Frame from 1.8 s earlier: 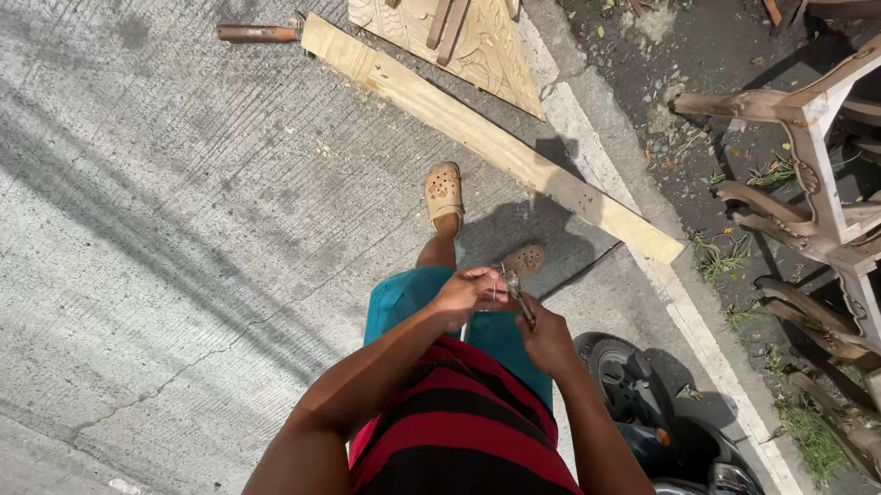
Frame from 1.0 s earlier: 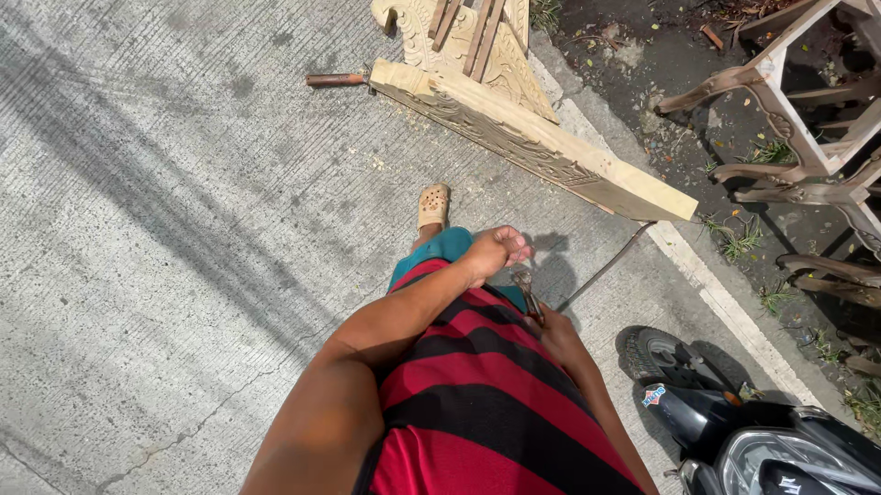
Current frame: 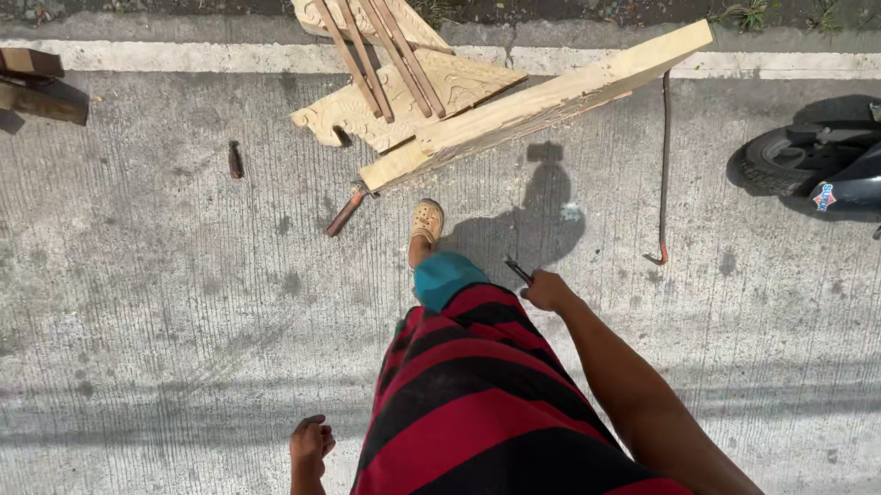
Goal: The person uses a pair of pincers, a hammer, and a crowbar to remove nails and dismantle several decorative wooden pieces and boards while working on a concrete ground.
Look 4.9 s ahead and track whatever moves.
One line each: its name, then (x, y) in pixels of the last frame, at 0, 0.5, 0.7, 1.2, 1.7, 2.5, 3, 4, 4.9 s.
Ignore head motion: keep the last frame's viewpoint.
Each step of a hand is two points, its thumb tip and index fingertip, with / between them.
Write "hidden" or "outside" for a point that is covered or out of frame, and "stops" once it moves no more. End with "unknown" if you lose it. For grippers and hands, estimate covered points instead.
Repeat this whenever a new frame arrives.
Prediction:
pincers with orange handles: (520, 272) (466, 238) (466, 200) (430, 206) (486, 212) stops
claw hammer: (347, 210) (347, 210) (347, 210) (347, 210) (347, 210) (419, 145) (415, 152) (478, 149) (478, 149)
carved triangular wooden panel: (399, 99) (399, 99) (399, 99) (399, 99) (399, 99) (399, 99) (399, 99) (466, 28) (484, 28)
long thick carved wooden board: (537, 107) (537, 107) (537, 107) (537, 107) (505, 60) (486, 118) (494, 129) (518, 113) (518, 113)
pair of wooden slats: (358, 58) (358, 58) (358, 58) (358, 58) (358, 58) (358, 58) (358, 58) (358, 58) outside
left hand: (319, 421)/(326, 407) (231, 251)/(238, 255) (236, 188)/(241, 195) (366, 111)/(370, 113) (472, 120)/(477, 94) (525, 128)/(514, 124) (525, 124)/(521, 116) (408, 54)/(414, 20) (403, 62)/(405, 26)
right hand: (517, 289)/(531, 282) (439, 252)/(454, 262) (444, 199)/(459, 208) (427, 192)/(441, 190) (477, 190)/(497, 198) (396, 156)/(411, 163) (397, 169)/(406, 173) (449, 98)/(455, 99) outside

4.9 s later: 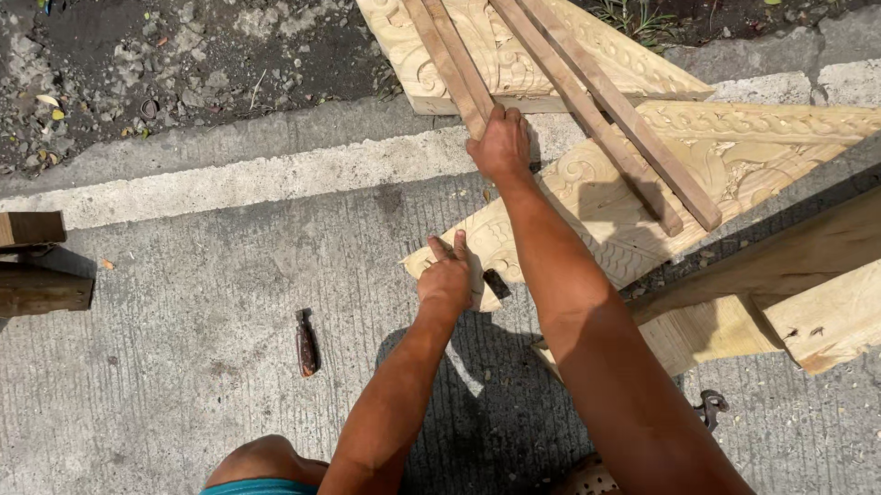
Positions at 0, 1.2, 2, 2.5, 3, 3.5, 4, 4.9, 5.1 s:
carved triangular wooden panel: (647, 186) (647, 186) (601, 240) (598, 251) (572, 267) (589, 243) (537, 273) outside hidden
pair of wooden slats: (452, 62) (481, 151) (481, 151) (481, 151) (481, 151) (481, 151) (481, 151) hidden hidden
left hand: (465, 306)/(455, 232) (433, 297)/(439, 253) (452, 267)/(435, 230) (425, 236)/(427, 232) (407, 246)/(414, 233) (399, 233)/(397, 247) (369, 261)/(362, 263) outside unknown

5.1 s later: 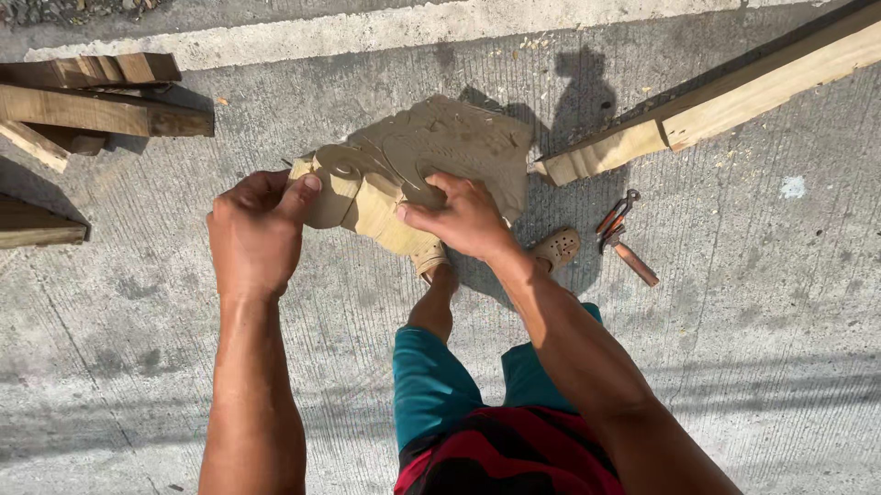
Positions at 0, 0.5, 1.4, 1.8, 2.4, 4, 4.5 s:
claw hammer: (629, 257) (629, 257) (629, 257) (629, 257) (629, 257) (629, 257) (689, 252)
carved triangular wooden panel: (413, 172) (611, 208) (614, 260) (706, 186) (776, 190) hidden hidden
left hand: (313, 177)/(297, 184) (549, 173)/(526, 148) (610, 278)/(551, 220) (666, 218)/(595, 157) (655, 96)/(572, 90) unknown
right hand: (401, 212)/(423, 185) (608, 209)/(588, 177) (599, 294)/(586, 261) (563, 256)/(572, 228) (715, 347)/(714, 336) (670, 305)/(669, 299) (661, 272)/(671, 266)

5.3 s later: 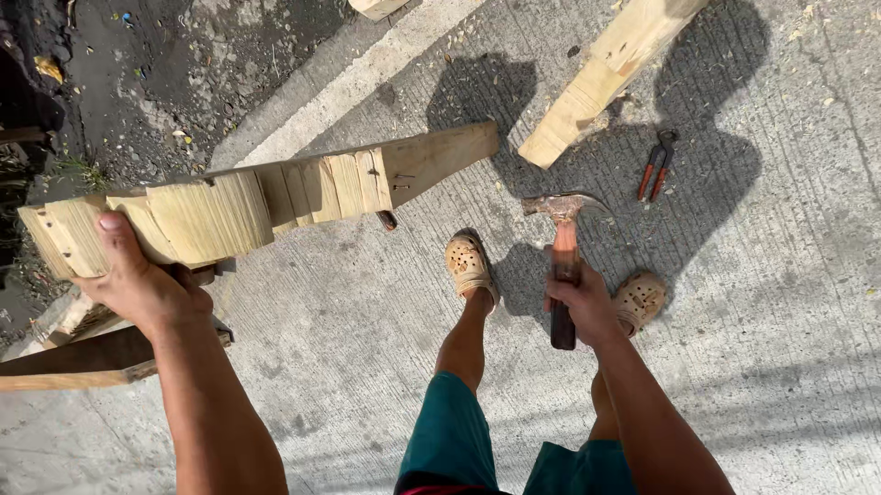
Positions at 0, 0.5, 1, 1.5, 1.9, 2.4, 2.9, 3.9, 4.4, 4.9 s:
claw hammer: (564, 258) (517, 223) (516, 245) (469, 247) (486, 236) (510, 251) (560, 290) (559, 252) (506, 231) (501, 241)
carved triangular wooden panel: (262, 199) (256, 207) (266, 198) (276, 194) (274, 188) (271, 184) (254, 176) (324, 151) (334, 157) (344, 164)
left hand: (104, 216)/(70, 237) (108, 238)/(86, 242) (111, 229)/(91, 231) (112, 228)/(96, 231) (113, 230)/(95, 232) (118, 227)/(107, 229) (166, 180)/(113, 192) (240, 119)/(180, 104) unknown
right hand: (547, 279)/(550, 259) (480, 255)/(516, 211) (479, 258)/(489, 251) (435, 281)/(452, 259) (444, 264)/(476, 227) (468, 259)/(486, 241) (507, 312)/(536, 277) (499, 286)/(540, 243) (505, 271)/(486, 213) (492, 271)/(494, 232)

